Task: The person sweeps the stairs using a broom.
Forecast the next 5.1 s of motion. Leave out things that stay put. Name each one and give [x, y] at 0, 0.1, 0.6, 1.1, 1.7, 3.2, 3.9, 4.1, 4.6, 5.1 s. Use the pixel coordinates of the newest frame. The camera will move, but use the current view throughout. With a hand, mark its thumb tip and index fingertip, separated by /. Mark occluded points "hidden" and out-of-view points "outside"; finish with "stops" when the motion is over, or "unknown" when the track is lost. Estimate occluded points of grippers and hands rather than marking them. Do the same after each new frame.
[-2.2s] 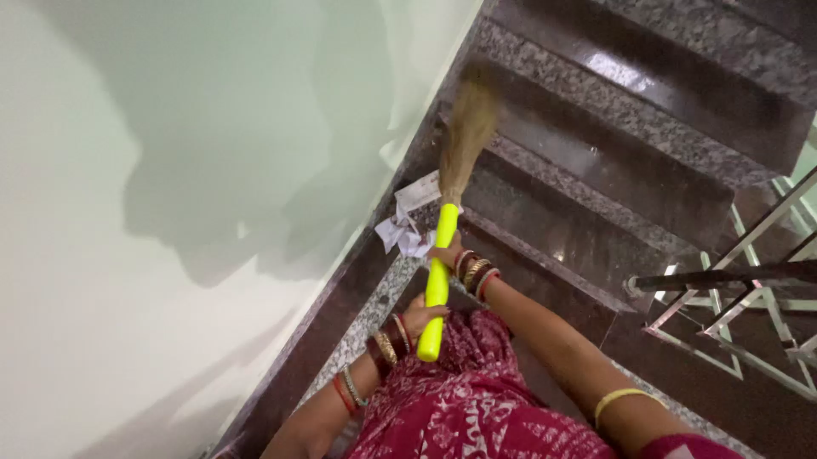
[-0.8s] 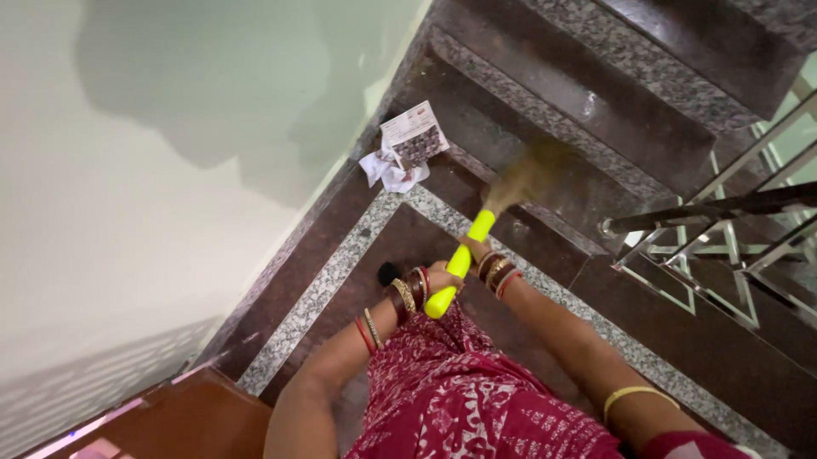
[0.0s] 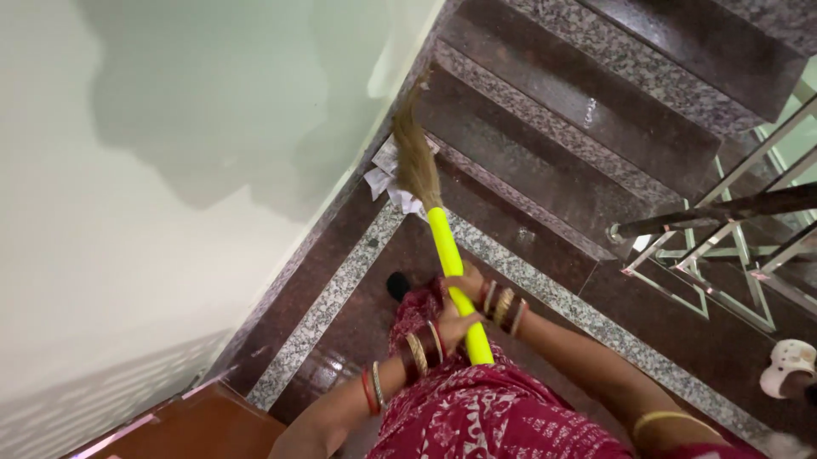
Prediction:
grass broom with neon yellow handle: [439, 222] [450, 220] [458, 206] [475, 175] [491, 189] [481, 184] [489, 188] [483, 216] [499, 178] [510, 225]
left hand: [479, 318]/[462, 285] [490, 326]/[475, 287] [505, 270]/[503, 252] [514, 258]/[518, 245] [537, 286]/[543, 270] [536, 244]/[545, 236] [534, 259]/[535, 251] [554, 298]/[557, 287] [540, 256]/[546, 247] [575, 332]/[585, 323]
right hand: [442, 279]/[443, 273] [454, 285]/[460, 269] [467, 254]/[473, 238] [477, 229]/[484, 214] [501, 251]/[506, 229] [497, 231]/[505, 214] [503, 242]/[510, 217] [510, 275]/[513, 244] [505, 233]/[516, 210] [535, 298]/[541, 259]

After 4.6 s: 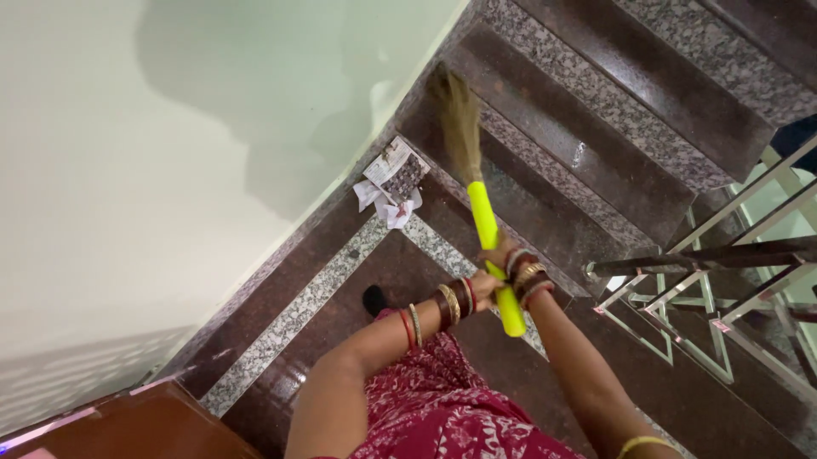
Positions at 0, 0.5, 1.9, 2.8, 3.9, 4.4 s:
grass broom with neon yellow handle: [480, 199] [486, 246] [475, 239] [479, 216] [565, 317] [491, 271]
left hand: [511, 279]/[519, 272] [538, 358]/[549, 351] [525, 343]/[538, 338] [510, 312]/[519, 300] [549, 391]/[551, 389] [474, 323]/[474, 325]
right hand: [481, 253]/[493, 232] [502, 320]/[511, 282] [491, 310]/[502, 276] [481, 279]/[494, 251] [538, 349]/[541, 348] [464, 283]/[462, 290]

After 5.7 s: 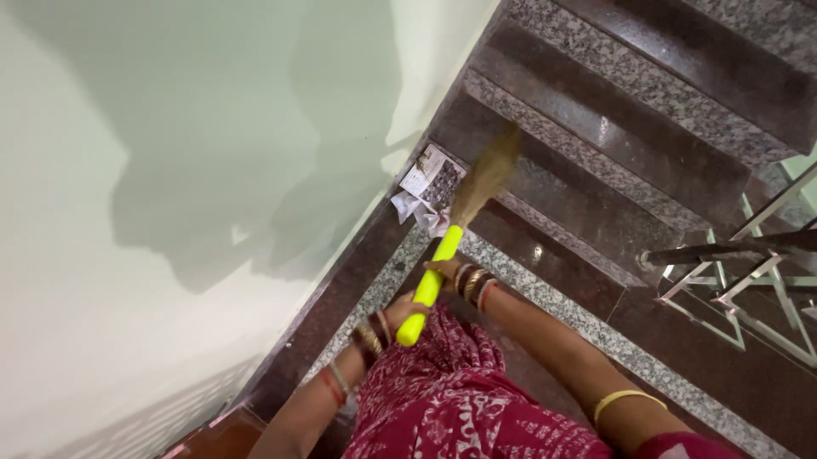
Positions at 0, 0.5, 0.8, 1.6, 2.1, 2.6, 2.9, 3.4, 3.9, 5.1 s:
grass broom with neon yellow handle: [452, 236] [401, 259] [492, 267] [477, 231] [410, 250] [439, 244] [426, 253] [478, 219] [669, 215] [579, 139]
left hand: [429, 310]/[429, 299] [365, 379]/[364, 330] [425, 352]/[442, 314] [468, 301]/[467, 282] [401, 358]/[391, 317] [414, 344]/[411, 304] [405, 359]/[402, 314] [430, 339]/[430, 287] [602, 273]/[612, 253] [563, 240]/[552, 207]
right hand: [418, 261]/[423, 263] [370, 307]/[388, 292] [442, 293]/[454, 288] [453, 255]/[459, 250] [386, 299]/[397, 274] [411, 289]/[418, 273] [397, 302]/[397, 293] [439, 276]/[443, 262] [622, 228]/[611, 231] [542, 183]/[556, 167]

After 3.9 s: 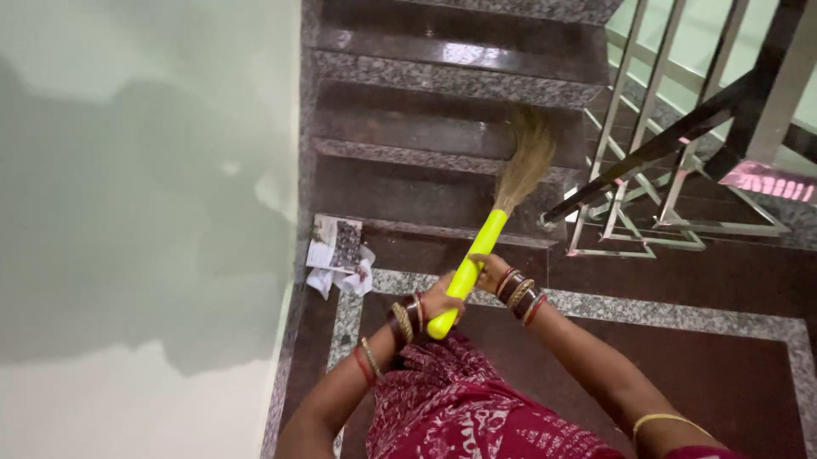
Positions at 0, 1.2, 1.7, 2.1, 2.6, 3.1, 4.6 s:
grass broom with neon yellow handle: [494, 223] [389, 195] [391, 201] [382, 256] [396, 285] [391, 285] [473, 263]
left hand: [463, 306]/[467, 279] [413, 298]/[395, 267] [443, 271]/[435, 263] [465, 303]/[471, 300] [460, 349]/[468, 348] [455, 372]/[459, 364] [506, 387]/[510, 365]
right hand: [466, 251]/[463, 253] [381, 244]/[389, 221] [396, 243]/[397, 215] [407, 294]/[401, 260] [406, 319]/[405, 296] [405, 332]/[403, 296] [468, 319]/[481, 281]

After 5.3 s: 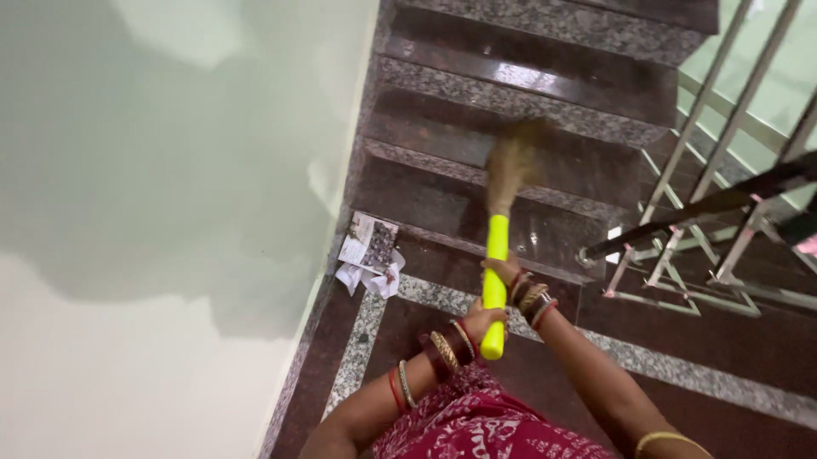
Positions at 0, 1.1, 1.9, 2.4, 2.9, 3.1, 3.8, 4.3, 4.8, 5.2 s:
grass broom with neon yellow handle: [498, 231] [621, 175] [494, 146] [562, 145] [502, 117] [474, 108] [432, 175] [466, 208] [418, 217] [357, 264]
left hand: [505, 315]/[499, 301] [600, 270]/[593, 247] [524, 232]/[510, 219] [545, 232]/[540, 209] [515, 188]/[506, 178] [506, 173]/[496, 164] [460, 283]/[438, 256] [454, 287]/[449, 270] [429, 293]/[426, 280] [379, 359]/[368, 332]
right hand: [480, 260]/[486, 257] [593, 207]/[606, 198] [488, 189]/[494, 175] [537, 181]/[547, 175] [491, 146]/[492, 144] [469, 139]/[470, 140] [428, 233]/[435, 213] [441, 239]/[449, 235] [404, 250]/[416, 239] [342, 312]/[352, 282]

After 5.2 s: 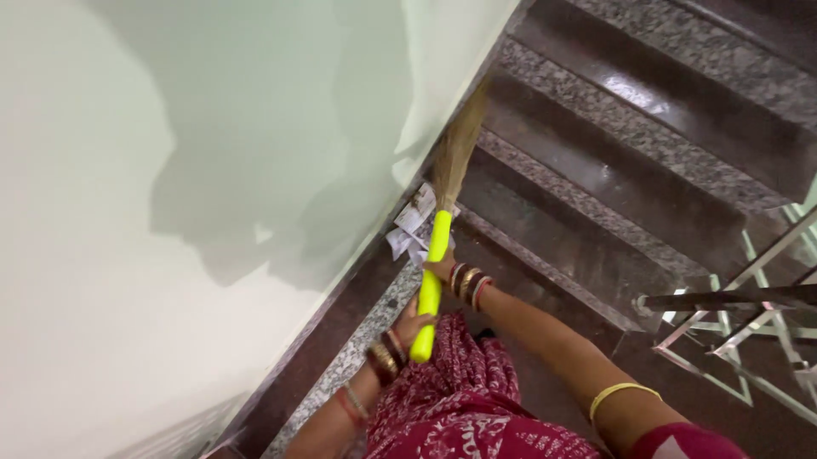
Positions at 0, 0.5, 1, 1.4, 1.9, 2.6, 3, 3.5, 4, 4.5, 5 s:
grass broom with neon yellow handle: [442, 222] [421, 282] [441, 271] [391, 293] [512, 312] [446, 285] [421, 267] [612, 278] [539, 210] [549, 184] [730, 196]
left hand: [435, 317]/[430, 289] [373, 397]/[374, 356] [420, 337]/[422, 322] [365, 403]/[358, 361] [432, 375]/[448, 344] [412, 362]/[417, 337] [365, 388]/[369, 339] [532, 327]/[543, 306] [512, 291]/[511, 266] [500, 305]/[494, 261] [652, 259]/[658, 236]
right hand: [412, 262]/[428, 238] [385, 322]/[414, 305] [411, 289]/[416, 290] [360, 330]/[382, 309] [464, 321]/[476, 322] [412, 306]/[420, 302] [381, 309]/[405, 288] [560, 281]/[580, 283] [504, 237]/[514, 227] [503, 237]/[526, 215] [673, 211]/[692, 214]

